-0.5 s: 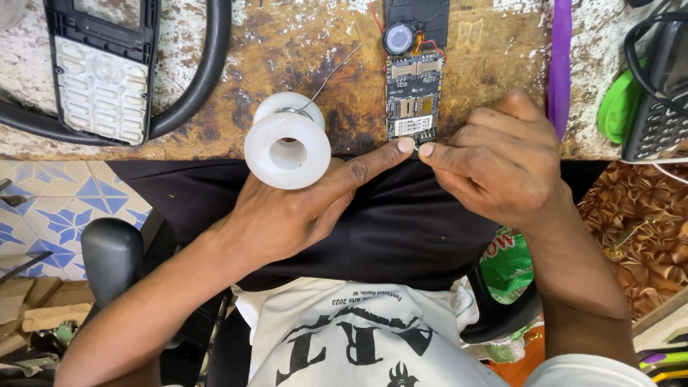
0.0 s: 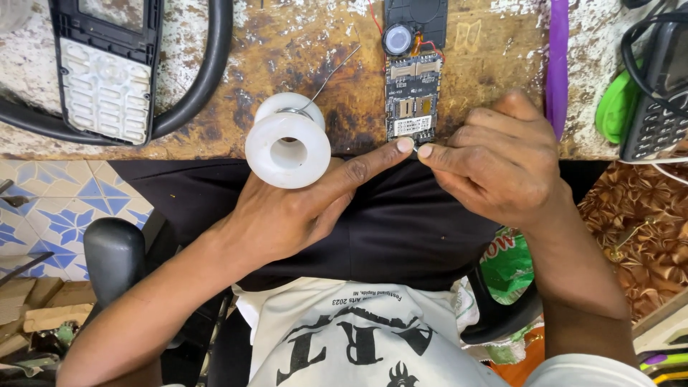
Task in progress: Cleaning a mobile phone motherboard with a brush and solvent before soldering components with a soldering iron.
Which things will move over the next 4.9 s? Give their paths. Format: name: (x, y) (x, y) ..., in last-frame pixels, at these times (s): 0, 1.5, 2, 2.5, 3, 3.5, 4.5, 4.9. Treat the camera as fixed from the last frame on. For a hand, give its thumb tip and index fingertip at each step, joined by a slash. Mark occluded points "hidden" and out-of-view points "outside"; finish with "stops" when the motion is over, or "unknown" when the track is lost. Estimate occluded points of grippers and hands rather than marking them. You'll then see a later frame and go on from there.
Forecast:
tiny metal phone component: (415, 149) (417, 147) (417, 148) (416, 147) (416, 149) (416, 148) (429, 148) (444, 158)
right hand: (425, 146)/(419, 145) (426, 149)/(423, 149) (424, 145)/(424, 150) (425, 142)/(424, 149) (424, 147)/(425, 151) (423, 146)/(427, 151) (432, 152)/(440, 145) (450, 154)/(454, 158)

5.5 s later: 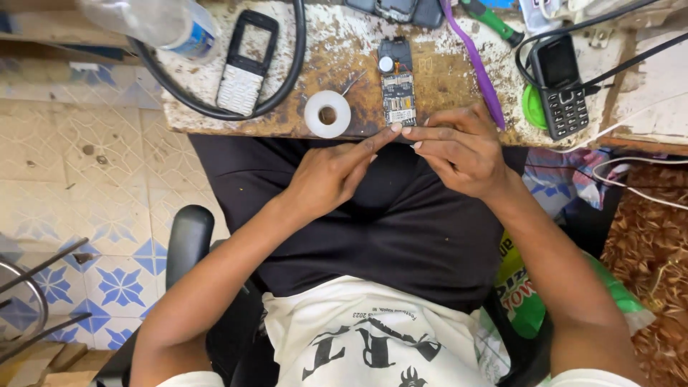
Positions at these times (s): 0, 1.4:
left hand: (370, 157)/(397, 127) (386, 232)/(408, 215)

